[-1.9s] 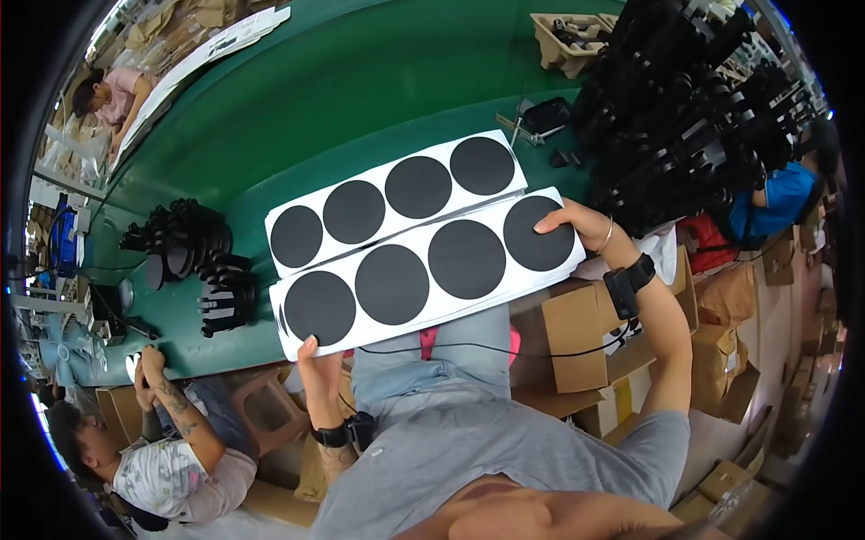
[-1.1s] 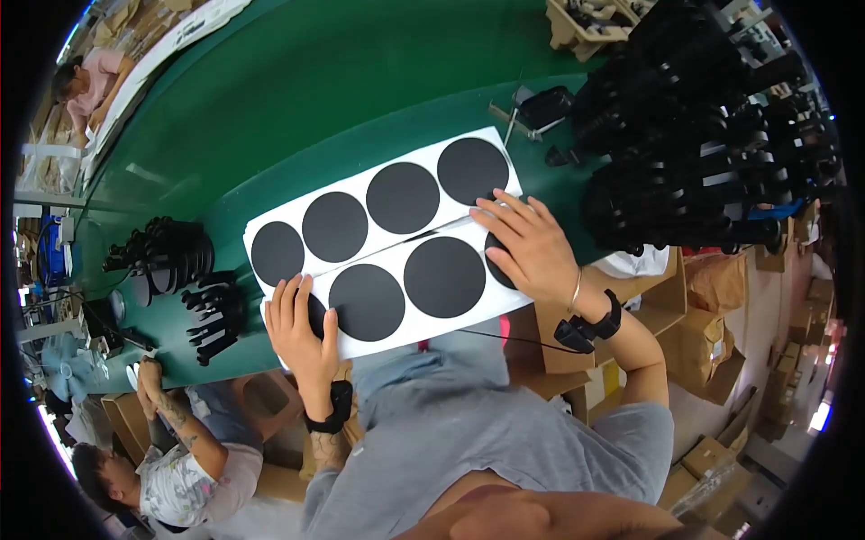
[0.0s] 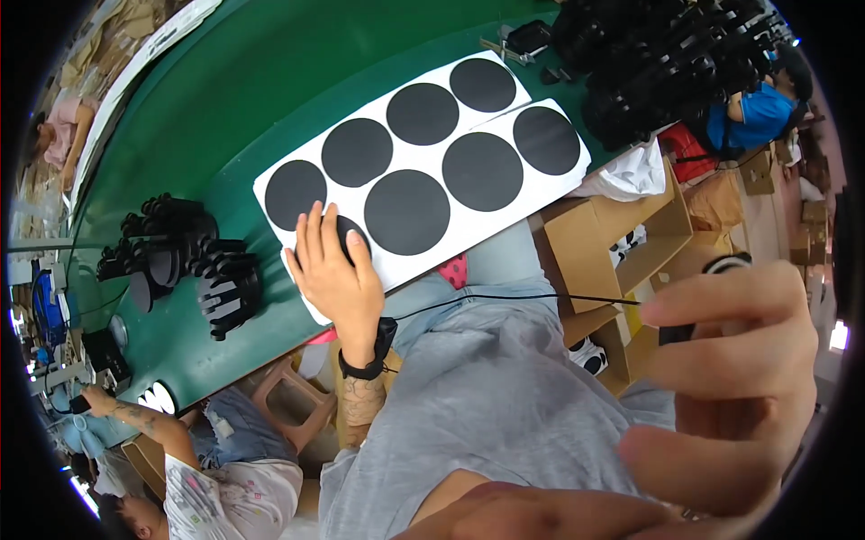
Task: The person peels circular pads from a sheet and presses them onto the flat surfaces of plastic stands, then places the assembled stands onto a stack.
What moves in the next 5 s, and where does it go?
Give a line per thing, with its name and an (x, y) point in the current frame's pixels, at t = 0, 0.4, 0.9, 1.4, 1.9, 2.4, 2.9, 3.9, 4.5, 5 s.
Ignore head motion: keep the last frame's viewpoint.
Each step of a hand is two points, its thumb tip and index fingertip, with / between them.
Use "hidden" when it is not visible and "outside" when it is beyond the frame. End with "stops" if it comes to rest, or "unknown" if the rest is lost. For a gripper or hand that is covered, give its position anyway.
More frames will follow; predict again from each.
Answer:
round black adhesive pad: (546, 139) (546, 139) (546, 139) (559, 137) (673, 154) (586, 117) (447, 140) (453, 134) (449, 137) (416, 146)
black plastic stand with round base: hidden hidden hidden hidden (233, 260) (260, 258) (260, 222) (441, 138) (436, 141) (406, 153)
left hand: (354, 234)/(333, 208) (359, 228)/(340, 204) (373, 224)/(352, 200) (379, 220)/(357, 197) (388, 206)/(358, 186) (270, 283)/(236, 235) (190, 289)/(189, 178) (351, 165)/(383, 62) (418, 174)/(392, 61) (403, 180)/(358, 86)
right hand: (630, 398)/(632, 392) (629, 163)/(619, 138) (559, 119)/(533, 110) (564, 110)/(552, 105) (700, 152)/(700, 147) (621, 97)/(619, 87) (490, 115)/(507, 99) (501, 116)/(508, 113) (491, 123)/(499, 119) (463, 113)/(487, 101)

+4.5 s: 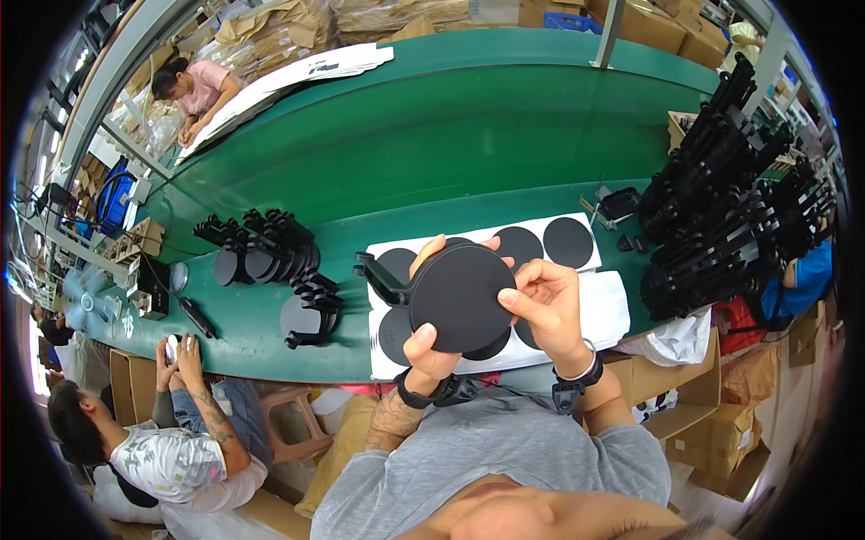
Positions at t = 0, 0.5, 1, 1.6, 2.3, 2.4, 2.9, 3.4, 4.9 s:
round black adhesive pad: (462, 298) (443, 292) (464, 325) (744, 256) (744, 246) (740, 244) hidden hidden hidden
black plastic stand with round base: (457, 294) (437, 292) (447, 312) (735, 254) (741, 242) (738, 241) hidden hidden hidden
round black adhesive pad: (487, 347) (487, 347) (487, 347) (487, 347) (487, 347) (487, 347) (487, 347) (493, 314) (502, 283)
black plastic stand with round base: hidden hidden hidden hidden (330, 285) (330, 285) (336, 285) (302, 303) (490, 274)
left hand: (422, 325)/(441, 228) (418, 319)/(416, 233) (439, 330)/(450, 268) (367, 333)/(331, 254) (311, 327)/(342, 310) (323, 329)/(337, 309) (338, 308)/(324, 262) (304, 315)/(276, 275) (420, 278)/(477, 213)
right hand: (501, 293)/(511, 290) (490, 274)/(513, 269) (465, 302)/(475, 214) (764, 276)/(794, 246) (764, 236)/(771, 212) (767, 238)/(775, 211) (797, 269)/(806, 264) (524, 316)/(504, 305) (544, 287)/(550, 280)

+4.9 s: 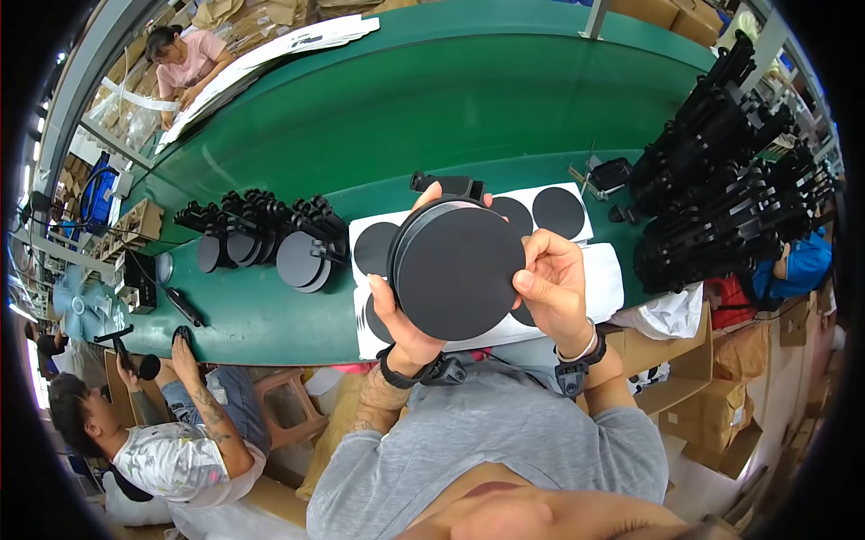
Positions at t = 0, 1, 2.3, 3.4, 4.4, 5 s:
single white backing sheet: (500, 327) (500, 327) (500, 327) (500, 327) (500, 327) (511, 289)
round black adhesive pad: (461, 274) (459, 276) (473, 331) hidden hidden hidden
black plastic stand with round base: (446, 263) (452, 270) (486, 325) (727, 232) hidden hidden
round black adhesive pad: (378, 319) (378, 319) (378, 319) (378, 319) (418, 301) (443, 310)
black plastic stand with round base: hidden hidden hidden (282, 281) (315, 318) (349, 325)
left hand: (353, 271)/(432, 186) (456, 321)/(441, 211) (473, 372)/(508, 310) (287, 308)/(272, 258) (304, 335)/(299, 282) (345, 349)/(348, 287)
right hand: (515, 278)/(524, 269) (492, 269)/(506, 263) (495, 265)/(473, 241) (743, 235)/(753, 231) (446, 283)/(417, 267) (470, 281)/(453, 271)

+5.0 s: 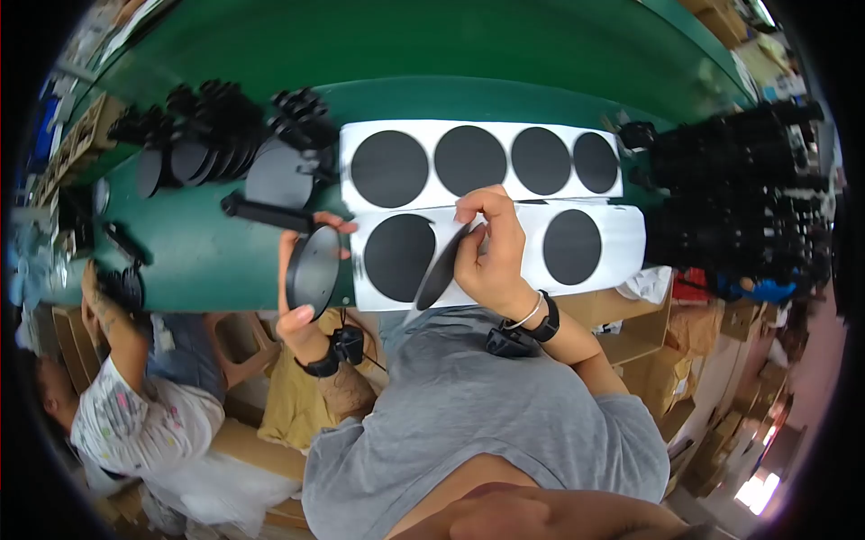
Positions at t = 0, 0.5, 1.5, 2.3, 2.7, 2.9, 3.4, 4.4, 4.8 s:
single white backing sheet: (527, 251) (670, 365) hidden hidden hidden hidden hidden hidden hidden
black plastic stand with round base: (312, 271) (263, 273) (308, 258) (336, 262) (414, 238) (473, 268) (482, 262) (533, 208) (560, 236)
round black adhesive pad: hidden (574, 247) (574, 247) (641, 289) (559, 285) (474, 260) (493, 269) (540, 215) (566, 250)
left hand: (307, 308)/(312, 216) (235, 310)/(255, 195) (263, 275)/(307, 195) (300, 280)/(338, 200) (335, 264)/(425, 148) (327, 279)/(472, 136) (378, 307)/(490, 146) (525, 286)/(553, 155) (567, 275)/(582, 181)
right hand: (473, 228)/(459, 215) (763, 397)/(755, 392) (609, 257)/(615, 252) (669, 285)/(669, 293) (605, 294)/(629, 284) (538, 268)/(552, 260) (533, 268)/(552, 263) (589, 176)/(611, 164) (625, 226)/(646, 130)

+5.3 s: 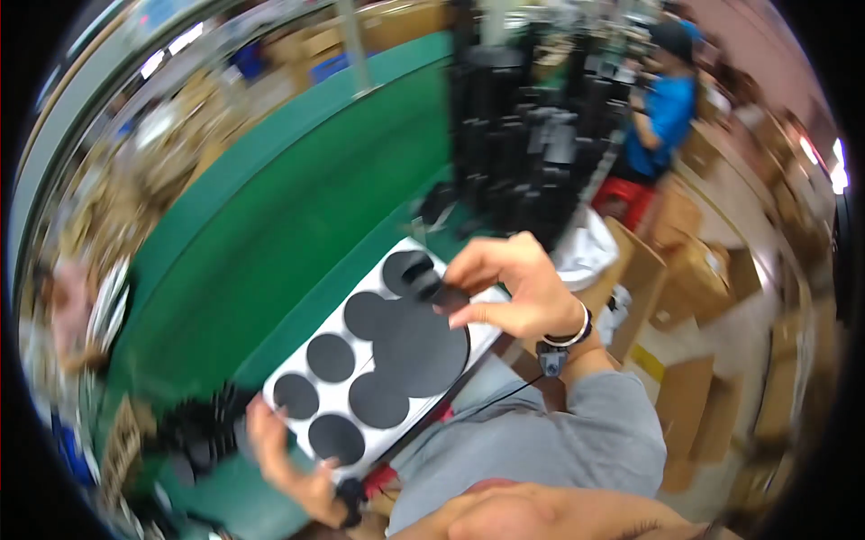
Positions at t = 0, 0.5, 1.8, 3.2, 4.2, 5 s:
black plastic stand with round base: (419, 344) (695, 235) (568, 117) hidden hidden hidden
round black adhesive pad: (419, 348) (701, 239) (569, 115) hidden hidden hidden
black plastic stand with round base: hidden (278, 500) (256, 446) (261, 429) (335, 415) (348, 369)
round black adhesive pad: (407, 345) (407, 345) (407, 345) (407, 345) (464, 282) (351, 369)
left hand: (347, 455)/(282, 412) (295, 507)/(263, 501) (284, 448)/(260, 449) (279, 438)/(237, 427) (341, 424)/(308, 386) (294, 407)/(292, 318)
right hand: (453, 324)/(451, 286) (738, 256)/(755, 233) (592, 89)/(607, 52) (596, 141)/(623, 107) (461, 262)/(464, 256) (394, 336)/(400, 328)

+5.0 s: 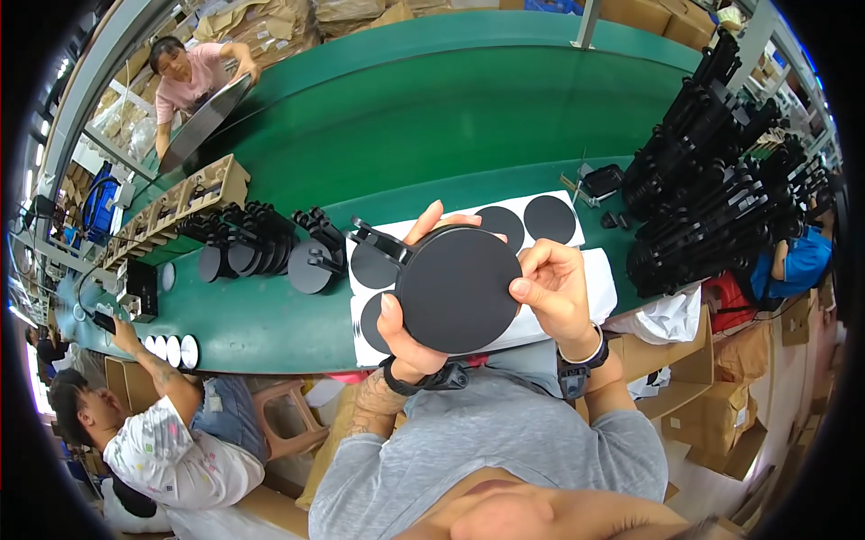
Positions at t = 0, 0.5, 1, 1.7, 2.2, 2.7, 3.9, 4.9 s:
black plastic stand with round base: (453, 286) (452, 294) (437, 320) (609, 285) (780, 180) (780, 183) (726, 196) hidden
round black adhesive pad: (459, 290) (457, 297) (515, 295) (608, 289) (783, 179) (785, 185) (730, 199) hidden
black plastic stand with round base: (312, 266) (312, 266) (312, 266) (312, 266) hidden hidden (282, 265) (276, 294)
left hand: (381, 296)/(430, 201) (438, 345)/(430, 214) (429, 327)/(410, 277) (470, 357)/(468, 264) (368, 307)/(368, 289) (304, 270)/(294, 264) (299, 270)/(293, 247) (249, 302)/(265, 267)
right hand: (514, 285)/(523, 281) (500, 283)/(520, 283) (432, 331)/(426, 239) (626, 285)/(636, 250) (801, 213)/(813, 208) (799, 212)/(811, 205) (746, 167)/(751, 147) (497, 313)/(481, 300)

